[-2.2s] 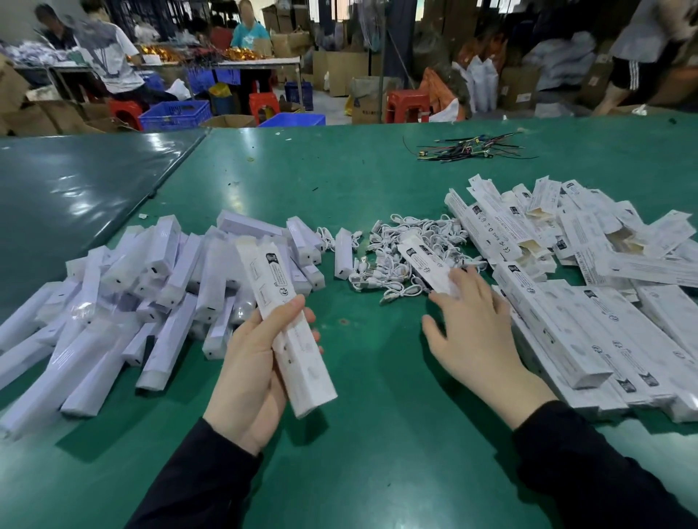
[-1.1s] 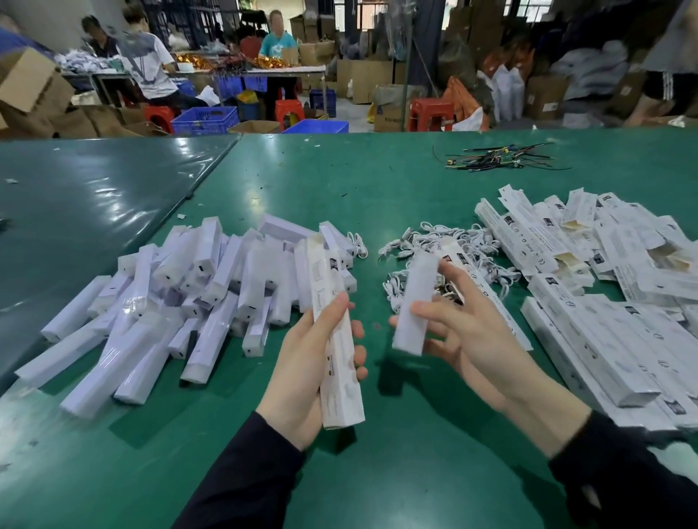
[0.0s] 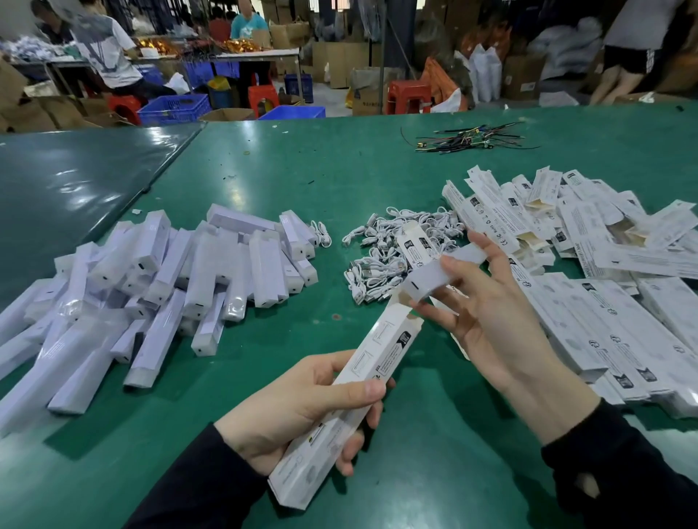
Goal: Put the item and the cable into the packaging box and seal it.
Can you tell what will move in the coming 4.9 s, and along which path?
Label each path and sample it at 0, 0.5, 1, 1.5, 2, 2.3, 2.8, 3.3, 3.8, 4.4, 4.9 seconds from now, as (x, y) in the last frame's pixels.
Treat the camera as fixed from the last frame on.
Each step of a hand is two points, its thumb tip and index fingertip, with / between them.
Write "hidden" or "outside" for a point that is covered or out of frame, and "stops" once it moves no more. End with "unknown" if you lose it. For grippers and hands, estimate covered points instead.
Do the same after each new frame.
long white printed packaging box: (346, 406) (341, 403) (343, 413) (345, 410) (339, 412) (341, 418) (339, 421) (312, 409) (317, 412) (325, 444) (332, 467)
short white light bar: (442, 273) (434, 277) (431, 269) (432, 285) (439, 286) (443, 300) (433, 295) (474, 276) (421, 308) (467, 347) (485, 382)
left hand: (388, 394)/(394, 387) (385, 395)/(389, 379) (388, 395)/(404, 388) (386, 376)/(410, 394) (386, 375)/(406, 394) (381, 361)/(402, 399) (373, 364)/(404, 388) (364, 352)/(363, 339) (365, 362)/(374, 357) (387, 409)/(396, 408) (393, 439)/(403, 440)
right hand: (437, 259)/(454, 226) (424, 270)/(443, 224) (432, 263)/(448, 215) (443, 251)/(433, 235) (447, 252)/(446, 234) (443, 263)/(445, 243) (433, 261)/(436, 241) (480, 229)/(451, 210) (413, 317)/(413, 295) (467, 352)/(459, 347) (495, 384)/(474, 378)

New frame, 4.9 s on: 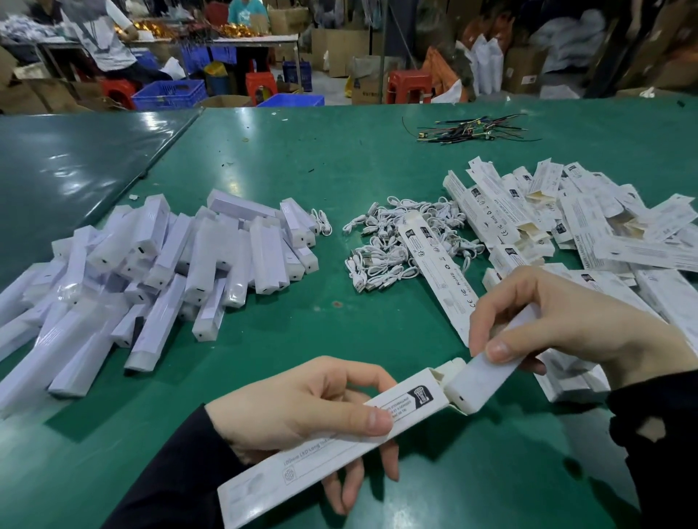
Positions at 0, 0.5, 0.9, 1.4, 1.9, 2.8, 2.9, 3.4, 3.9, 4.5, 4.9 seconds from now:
long white printed packaging box: (335, 447) (335, 438) (330, 401) (331, 405) (309, 374) (305, 378) (305, 376) (300, 374) (304, 372) (313, 397) (322, 413)
short white light bar: (494, 360) (473, 338) (421, 292) hidden hidden hidden hidden hidden hidden hidden hidden
coiled white cable: hidden hidden hidden hidden (400, 269) (362, 334) (360, 336) (348, 334) (353, 324) (386, 272) (381, 306)
left hand: (396, 420)/(405, 421) (397, 409)/(406, 410) (380, 351)/(393, 353) (387, 349)/(396, 353) (355, 341)/(350, 311) (360, 344)/(349, 330) (356, 344)/(347, 329) (352, 331)/(339, 326) (352, 327)/(331, 328) (377, 318)/(363, 330) (384, 380)/(383, 350)
right hand: (499, 366)/(476, 362) (460, 351)/(461, 347) (411, 298)/(418, 268) (386, 292)/(361, 316) (407, 282)/(394, 267) (367, 322)/(366, 305) (367, 324)/(366, 307) (356, 327)/(353, 306) (336, 351)/(339, 294) (395, 284)/(392, 263) (390, 301)/(381, 297)

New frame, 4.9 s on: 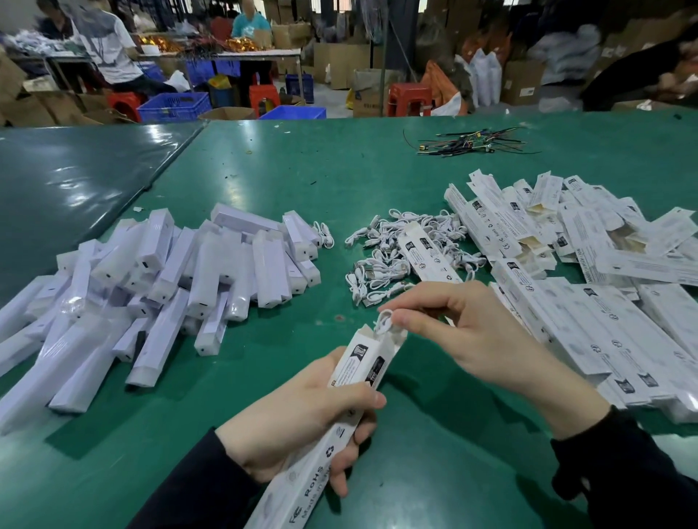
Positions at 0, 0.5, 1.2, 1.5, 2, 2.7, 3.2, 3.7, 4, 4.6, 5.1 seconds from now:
long white printed packaging box: (324, 432) (316, 443) (327, 437) (328, 437) (332, 445) (326, 443) (326, 438) (325, 439) (325, 438) (320, 425) (323, 420)
coiled white cable: (384, 323) (386, 347) (398, 337) (398, 339) (390, 352) (382, 350) hidden hidden hidden hidden hidden
left hand: (387, 399)/(386, 367) (379, 419)/(391, 376) (375, 406)/(399, 322) (374, 410)/(387, 334) (376, 417)/(383, 345) (373, 410)/(378, 340) (369, 408)/(375, 336) (369, 404)/(374, 335) (369, 407)/(377, 335) (341, 334)/(353, 334) (355, 325)/(371, 282)
right hand: (393, 318)/(383, 314) (379, 333)/(381, 341) (394, 320)/(394, 328) (392, 324)/(393, 332) (376, 341)/(380, 339) (371, 339)/(375, 339) (383, 314)/(365, 346) (381, 295)/(365, 353) (384, 292)/(369, 355) (361, 337)/(361, 340) (357, 334)/(356, 320)

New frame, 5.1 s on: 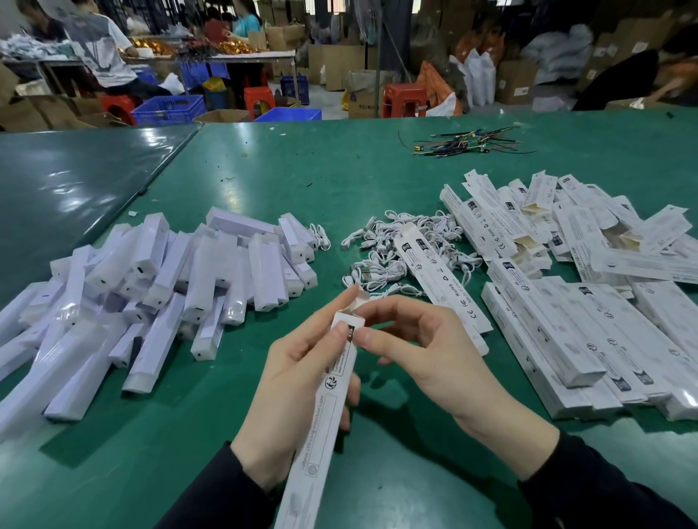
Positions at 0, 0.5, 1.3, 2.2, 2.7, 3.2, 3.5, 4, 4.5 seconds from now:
long white printed packaging box: (321, 423) (325, 426) (325, 426) (325, 430) (324, 440) (314, 430) (291, 396) (431, 253) (589, 329)
left hand: (351, 328)/(367, 284) (352, 332)/(367, 335) (352, 339)/(341, 331) (355, 333)/(356, 320) (350, 336)/(351, 327) (334, 320)/(358, 307) (260, 289)/(280, 291) (242, 283)/(273, 273) (246, 301)/(252, 284)
right hand: (354, 337)/(353, 323) (372, 308)/(372, 305) (365, 329)/(352, 322) (369, 332)/(357, 331) (360, 334)/(347, 329) (342, 356)/(323, 309) (322, 386)/(323, 318) (438, 292)/(447, 240) (575, 329)/(568, 313)

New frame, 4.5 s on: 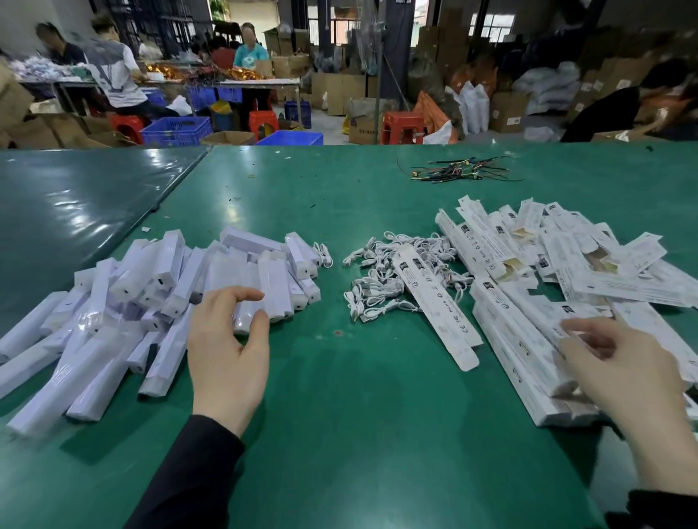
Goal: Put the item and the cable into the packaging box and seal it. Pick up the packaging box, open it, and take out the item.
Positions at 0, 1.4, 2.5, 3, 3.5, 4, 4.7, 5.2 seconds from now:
long white printed packaging box: (437, 305) (339, 365) (369, 407) (373, 421) (375, 423) (378, 422) (379, 429) (368, 432)
left hand: (256, 312)/(264, 296) (327, 328)/(323, 311) (357, 347)/(336, 308) (373, 369)/(352, 323) (379, 377)/(354, 327) (380, 381)/(361, 334) (387, 383)/(372, 348) (385, 383)/(358, 348)
right hand: (556, 343)/(550, 329) (332, 407)/(332, 358) (368, 332)/(354, 322) (360, 338)/(353, 322) (363, 346)/(357, 330) (363, 353)/(364, 335) (374, 324)/(361, 332) (371, 337)/(359, 335)

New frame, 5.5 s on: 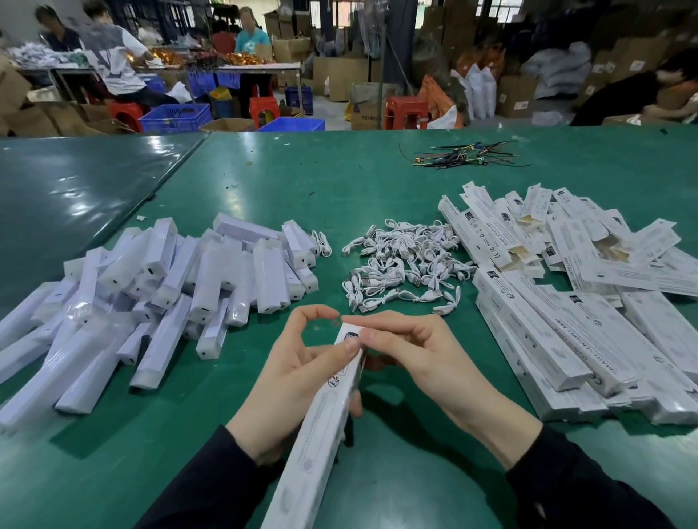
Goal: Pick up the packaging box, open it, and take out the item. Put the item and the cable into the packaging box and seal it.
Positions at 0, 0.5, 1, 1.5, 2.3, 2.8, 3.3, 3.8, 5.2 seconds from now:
long white printed packaging box: (317, 430) (324, 364) (394, 326) (292, 322) (268, 312) (310, 330) (334, 362) (355, 394) (378, 342)
short white light bar: (268, 276) (268, 276) (268, 276) (268, 276) (315, 271) (346, 340) (430, 277) (466, 283) (470, 276)
left hand: (359, 346)/(342, 315) (268, 297)/(261, 298) (349, 331)/(327, 341) (308, 302)/(313, 312) (286, 296)/(285, 306) (356, 352)/(340, 330) (371, 356)/(384, 351) (389, 378)/(414, 376) (383, 371)/(385, 331)
right hand: (362, 333)/(343, 324) (327, 386)/(325, 337) (426, 289)/(422, 273) (351, 269)/(350, 267) (322, 295)/(322, 276) (350, 350)/(356, 287) (472, 253)/(459, 258) (479, 247)/(479, 247) (497, 243)/(494, 252)

